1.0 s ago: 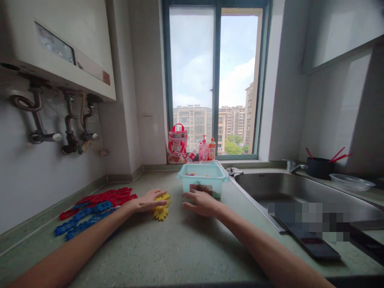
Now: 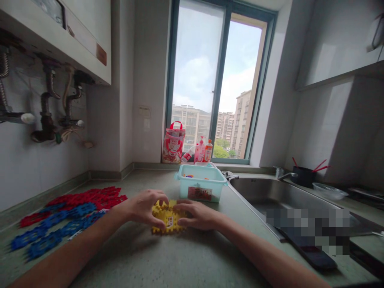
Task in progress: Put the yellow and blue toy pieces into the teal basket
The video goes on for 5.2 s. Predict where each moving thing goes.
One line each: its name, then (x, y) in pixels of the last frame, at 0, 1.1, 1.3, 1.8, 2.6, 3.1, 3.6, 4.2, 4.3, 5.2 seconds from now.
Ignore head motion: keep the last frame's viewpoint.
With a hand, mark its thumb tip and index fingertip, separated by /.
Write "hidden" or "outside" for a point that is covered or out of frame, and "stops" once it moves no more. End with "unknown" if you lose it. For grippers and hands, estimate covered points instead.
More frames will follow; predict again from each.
stack of yellow toy pieces: (161, 214) (165, 217) (166, 217) (168, 218) (169, 219) (166, 216) (168, 216) (165, 211) (164, 211) (162, 208)
left hand: (165, 229)/(168, 208) (166, 232)/(173, 216) (167, 231)/(174, 216) (170, 235)/(176, 216) (171, 238)/(178, 217) (173, 228)/(176, 220) (172, 230)/(179, 218) (170, 224)/(175, 211) (169, 224)/(174, 212) (167, 224)/(171, 207)
right hand: (177, 226)/(171, 210) (181, 211)/(180, 208) (180, 212)/(180, 208) (183, 228)/(182, 211) (187, 227)/(182, 213) (184, 221)/(181, 209) stops

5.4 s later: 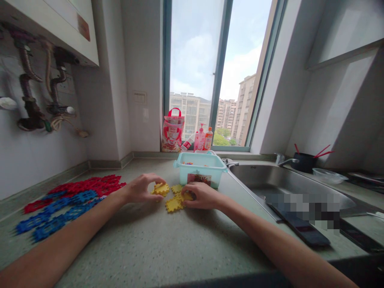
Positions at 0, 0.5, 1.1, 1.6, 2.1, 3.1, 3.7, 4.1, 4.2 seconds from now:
left hand: (163, 199)/(165, 186) (162, 202)/(167, 186) (165, 205)/(171, 186) (167, 205)/(170, 190) (164, 203)/(167, 194) stops
right hand: (184, 205)/(183, 196) (181, 212)/(178, 198) (181, 211)/(177, 201) (182, 208)/(178, 199) (181, 201)/(178, 191) (203, 167)/(202, 166) (210, 170)/(203, 168) (210, 169)/(203, 164) (199, 176)/(189, 168)

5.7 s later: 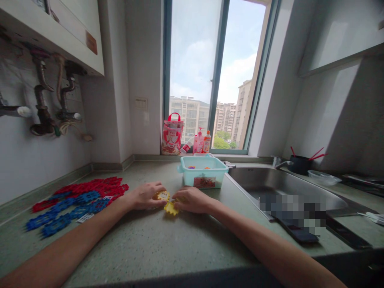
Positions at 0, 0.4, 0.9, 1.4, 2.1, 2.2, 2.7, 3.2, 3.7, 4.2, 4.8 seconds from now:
stack of yellow toy pieces: (163, 196) (161, 197) (163, 196) (164, 197) (162, 197) (160, 198) (158, 197) (161, 197) (159, 191) (195, 151) (197, 169)
yellow toy piece: hidden (177, 199) (180, 190) (212, 164) hidden hidden hidden hidden hidden hidden hidden
small bunch of yellow toy pieces: (171, 208) (171, 208) (171, 208) (171, 208) (178, 196) (177, 198) (180, 197) (207, 151) (204, 169) stops
small white tile: hidden hidden hidden hidden hidden hidden hidden hidden hidden (157, 204) (167, 207)
left hand: (165, 203)/(167, 195) (166, 203)/(167, 196) (166, 203)/(167, 196) (167, 203)/(169, 196) (174, 203)/(174, 192) (174, 204)/(173, 194) (171, 199)/(169, 194) (165, 200)/(165, 194) (160, 196)/(162, 190) (196, 149)/(198, 153) (123, 184)/(131, 185)
right hand: (174, 206)/(171, 201) (173, 204)/(169, 199) (175, 199)/(169, 193) (209, 161)/(206, 158) (171, 211)/(170, 188) (171, 211)/(171, 191) (178, 205)/(174, 196) (204, 154)/(200, 148) (208, 156)/(205, 156) (204, 174)/(199, 173) (164, 214)/(158, 212)

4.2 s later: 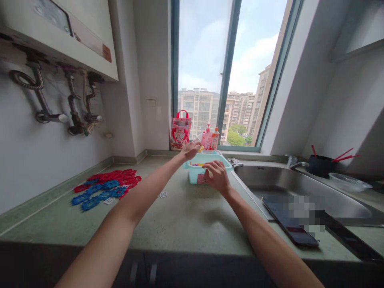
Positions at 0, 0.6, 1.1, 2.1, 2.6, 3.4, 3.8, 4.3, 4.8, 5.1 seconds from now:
stack of yellow toy pieces: (200, 148) (204, 164) stops
small white tile: (164, 194) (172, 197) hidden hidden hidden hidden hidden hidden hidden hidden
red triangle piece: hidden hidden hidden hidden hidden (124, 200) (160, 218) (158, 221) (141, 192) (133, 188)
blue toy piece: hidden (123, 210) (123, 210) (118, 218) (166, 205) (189, 190) stops
stack of blue toy pieces: (98, 194) (98, 194) (98, 194) (97, 208) (110, 221) (155, 193) (155, 193) (155, 193) (136, 214) (152, 203)
left hand: (201, 147)/(203, 150) (136, 177)/(143, 178) (109, 222)/(114, 210) (98, 204)/(100, 193) (132, 225)/(136, 204) (118, 205)/(119, 198) (136, 205)/(138, 193) (116, 194)/(116, 190) (130, 227)/(136, 214) (150, 226)/(156, 193)
right hand: (206, 171)/(202, 170) (170, 203)/(165, 201) (207, 157)/(205, 152) (114, 225)/(104, 219) (160, 210)/(156, 207) (164, 198)/(162, 190) (169, 202)/(169, 190) (158, 227)/(153, 222) (143, 196)/(142, 191) (162, 194)/(161, 185)

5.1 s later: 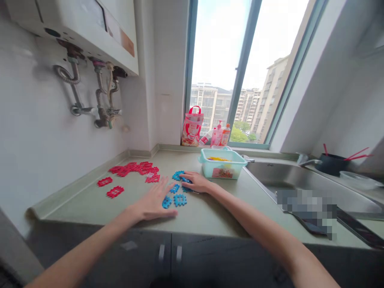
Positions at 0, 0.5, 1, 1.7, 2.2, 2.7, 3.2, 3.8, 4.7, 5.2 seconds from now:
blue toy piece: (208, 184) (212, 186) (217, 188) (221, 189) (217, 186) (216, 185) (221, 173) (226, 160) hidden hidden
stack of blue toy pieces: (172, 194) (193, 189) (190, 190) (187, 189) (184, 188) (182, 185) (181, 187) (185, 188) (191, 193) (187, 190)
blue square toy piece: (180, 200) (180, 200) (180, 200) (180, 200) (180, 200) (180, 200) (180, 200) (180, 200) (180, 200) (204, 196)
left hand: (176, 213)/(176, 184) (200, 194)/(203, 178) (194, 198)/(200, 181) (187, 195)/(191, 183) (179, 198)/(181, 187) (177, 189)/(186, 179) (177, 186)/(182, 180) (182, 199)/(191, 184) (191, 198)/(193, 190) (192, 198)/(196, 187)
right hand: (181, 185)/(178, 178) (202, 184)/(197, 179) (215, 200)/(207, 181) (217, 197)/(212, 183) (217, 194)/(212, 184) (214, 191)/(212, 183) (228, 160)/(228, 153) (209, 188)/(202, 180) (210, 185)/(207, 177) (203, 206)/(200, 192)

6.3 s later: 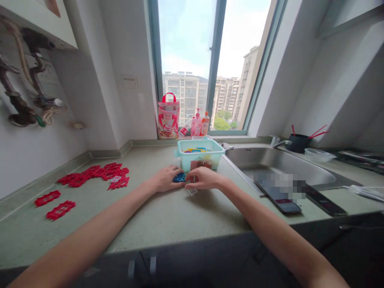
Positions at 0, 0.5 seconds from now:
white window tile: (192, 190) (189, 177)
left hand: (185, 184)/(183, 177) (176, 179)/(178, 170)
right hand: (187, 188)/(188, 184) (190, 177)/(190, 175)

